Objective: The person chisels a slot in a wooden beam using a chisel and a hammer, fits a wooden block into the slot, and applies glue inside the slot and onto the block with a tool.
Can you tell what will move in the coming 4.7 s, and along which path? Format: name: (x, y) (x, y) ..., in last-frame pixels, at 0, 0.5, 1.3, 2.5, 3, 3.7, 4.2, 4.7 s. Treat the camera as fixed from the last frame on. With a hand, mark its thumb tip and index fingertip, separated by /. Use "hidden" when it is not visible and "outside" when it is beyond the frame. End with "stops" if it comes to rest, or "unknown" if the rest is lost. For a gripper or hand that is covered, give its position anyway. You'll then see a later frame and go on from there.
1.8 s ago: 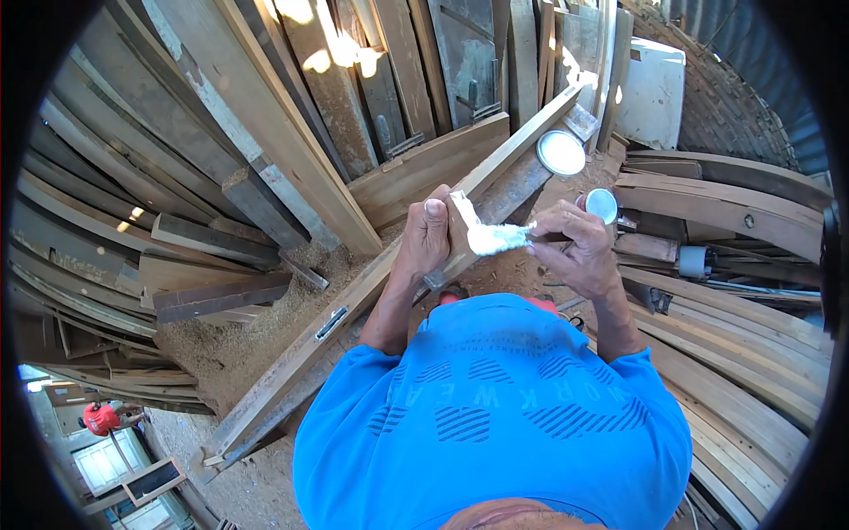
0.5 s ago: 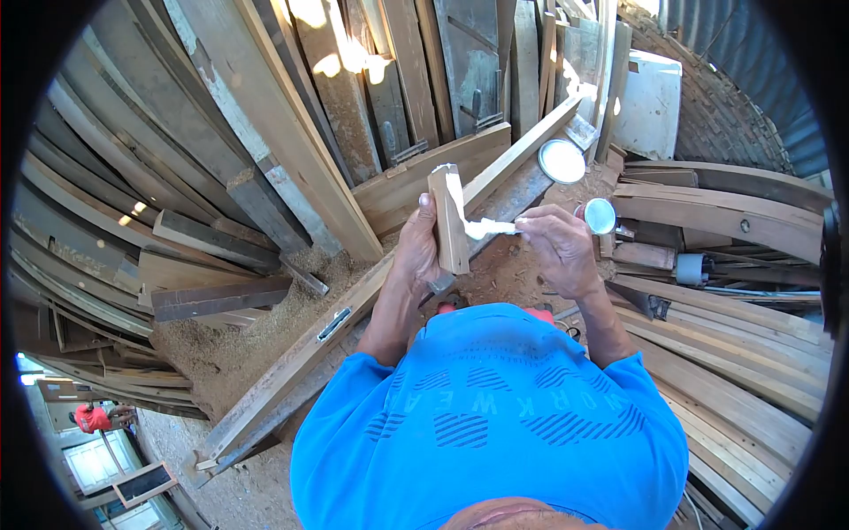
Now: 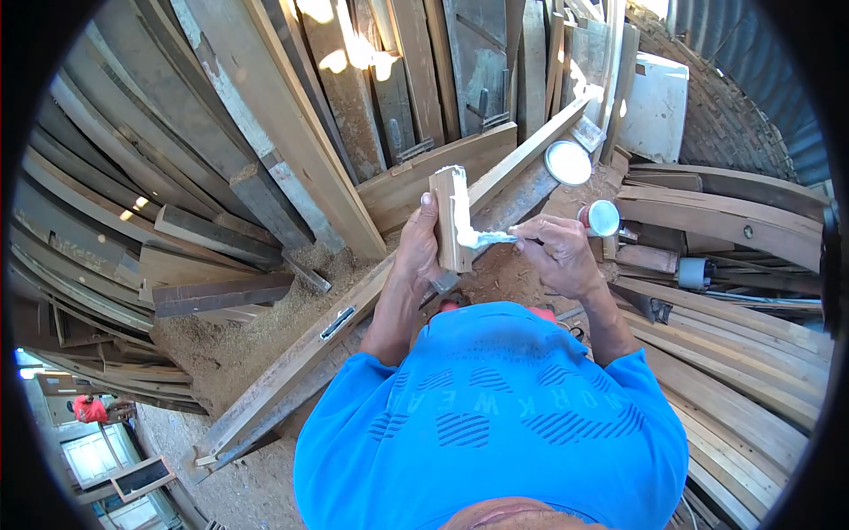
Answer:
small wooden block: (452, 219) (457, 214) (451, 197) (462, 207) (459, 205) (465, 218) (463, 217) (464, 211)
glue-coated spreading tool: (499, 237) (498, 229) (504, 198) (510, 183) (508, 236) (517, 181) (501, 202) (505, 182)
left hand: (423, 190)/(454, 198) (429, 185)/(458, 193) (425, 184)/(449, 177) (442, 184)/(444, 191) (436, 181)/(439, 188) (445, 195)/(449, 203) (443, 191)/(446, 201) (443, 186)/(445, 194)
right hand: (527, 233)/(517, 225) (522, 235)/(513, 225) (526, 213)/(517, 200) (535, 199)/(527, 193) (531, 237)/(524, 231) (534, 202)/(530, 191) (520, 211)/(514, 199) (526, 200)/(519, 191)

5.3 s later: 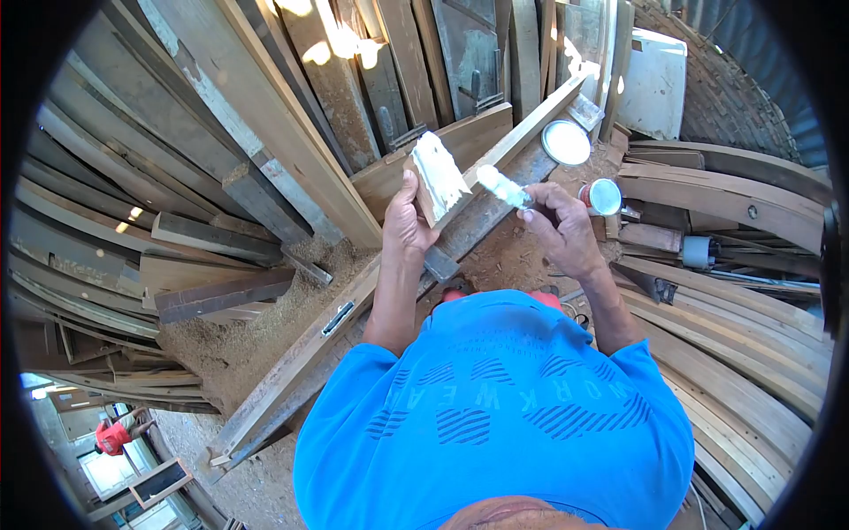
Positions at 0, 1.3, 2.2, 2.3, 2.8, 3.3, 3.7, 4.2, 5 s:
small wooden block: (436, 182) (448, 196) (451, 233) (464, 229) (463, 200) (472, 206) (477, 205) stops
glue-coated spreading tool: (511, 193) (478, 234) (514, 159) (530, 159) (537, 194) (517, 213) (510, 197) (533, 203) (516, 193)
left hand: (407, 170)/(427, 163) (420, 182)/(450, 186) (424, 200)/(448, 199) (441, 218)/(447, 205) (439, 219)/(452, 201) (441, 222)/(457, 210) (448, 220)/(467, 212) (446, 215)/(464, 204) (448, 212)/(464, 206)
right hand: (528, 218)/(522, 204) (503, 247)/(491, 228) (534, 182)/(528, 165) (550, 184)/(545, 164) (562, 221)/(555, 197) (555, 224)/(546, 215) (547, 213)/(539, 202) (565, 222)/(557, 214) (550, 205)/(544, 200)

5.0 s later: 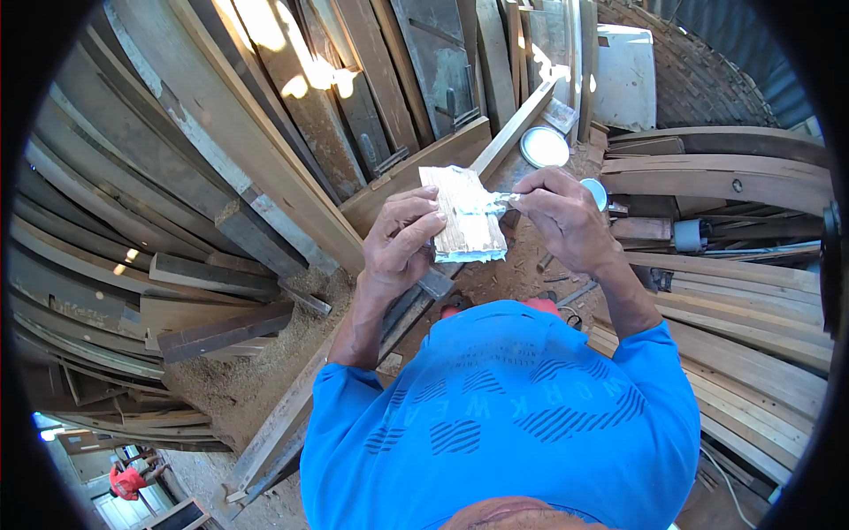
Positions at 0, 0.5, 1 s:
glue-coated spreading tool: (495, 201) (523, 165) (503, 232)
left hand: (432, 227)/(446, 218) (434, 222)/(428, 213) (431, 217)/(440, 207)
right hand: (529, 209)/(522, 204) (554, 183)/(543, 165) (538, 235)/(520, 218)

